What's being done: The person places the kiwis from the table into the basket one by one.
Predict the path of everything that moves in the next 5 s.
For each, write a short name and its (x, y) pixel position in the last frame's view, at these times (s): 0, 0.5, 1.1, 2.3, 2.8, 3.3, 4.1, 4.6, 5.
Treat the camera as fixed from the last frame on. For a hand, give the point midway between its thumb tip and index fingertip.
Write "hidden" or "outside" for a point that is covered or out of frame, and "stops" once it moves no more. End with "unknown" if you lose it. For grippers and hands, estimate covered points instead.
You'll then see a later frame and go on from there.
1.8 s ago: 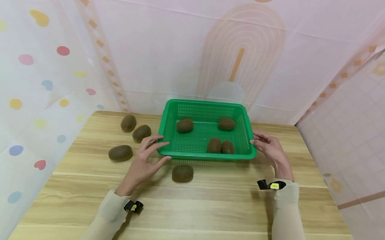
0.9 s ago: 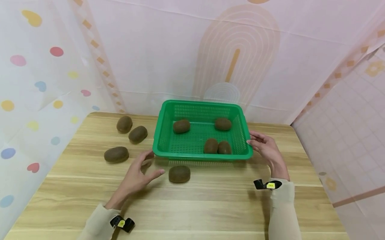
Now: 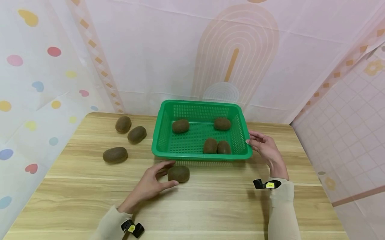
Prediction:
brown kiwi: (179, 174) (180, 176) (180, 176) (183, 157) (180, 143) (179, 139) (187, 133) stops
left hand: (168, 171) (174, 174) (175, 175) (177, 157) (174, 143) (173, 138) (159, 132) (146, 134) (133, 136)

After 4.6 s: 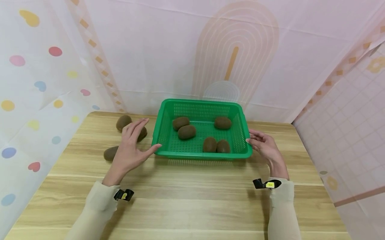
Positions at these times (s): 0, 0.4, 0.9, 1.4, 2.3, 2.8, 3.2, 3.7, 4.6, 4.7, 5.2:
brown kiwi: (111, 153) (111, 153) (111, 153) (111, 153) (116, 154) (117, 152) (122, 149) (128, 145) (138, 135) (141, 134) (152, 129)
left hand: (146, 133) (134, 135) (118, 137) (108, 142) (114, 150) (116, 148) (120, 146) (126, 143) (136, 134) (138, 133) (150, 129)

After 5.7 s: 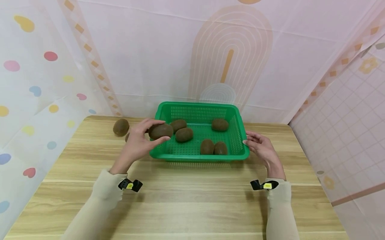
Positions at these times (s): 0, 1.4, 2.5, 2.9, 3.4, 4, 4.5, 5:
brown kiwi: (161, 132) (181, 150) stops
brown kiwi: (128, 137) (128, 137) (128, 137) (135, 136) (135, 136) (135, 132) (135, 129) (139, 126)
left hand: (158, 131) (142, 123) (131, 129) (129, 132) (130, 133) (130, 131) (131, 127) (134, 124)

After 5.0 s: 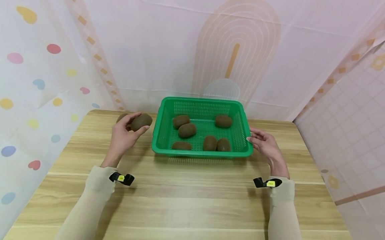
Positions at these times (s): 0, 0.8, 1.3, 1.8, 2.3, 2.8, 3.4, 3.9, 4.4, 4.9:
brown kiwi: (141, 122) (149, 121) (157, 120) (164, 120) (173, 133) stops
left hand: (137, 120) (145, 119) (153, 119) (160, 119) (158, 116) (147, 111) (137, 112) (127, 116) (119, 116) (118, 119)

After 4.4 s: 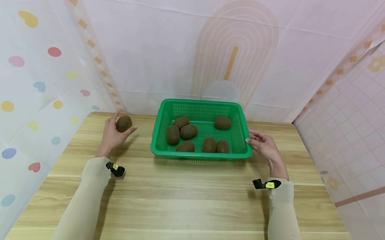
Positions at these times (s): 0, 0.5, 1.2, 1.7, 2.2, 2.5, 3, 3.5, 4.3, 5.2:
brown kiwi: (124, 123) (124, 123) (125, 124) (128, 125) (134, 121) (137, 119) (141, 115) (149, 112) (164, 113) (182, 119)
left hand: (119, 118) (118, 121) (119, 122) (123, 123) (128, 120) (131, 117) (135, 114) (142, 112) (158, 114) (175, 119)

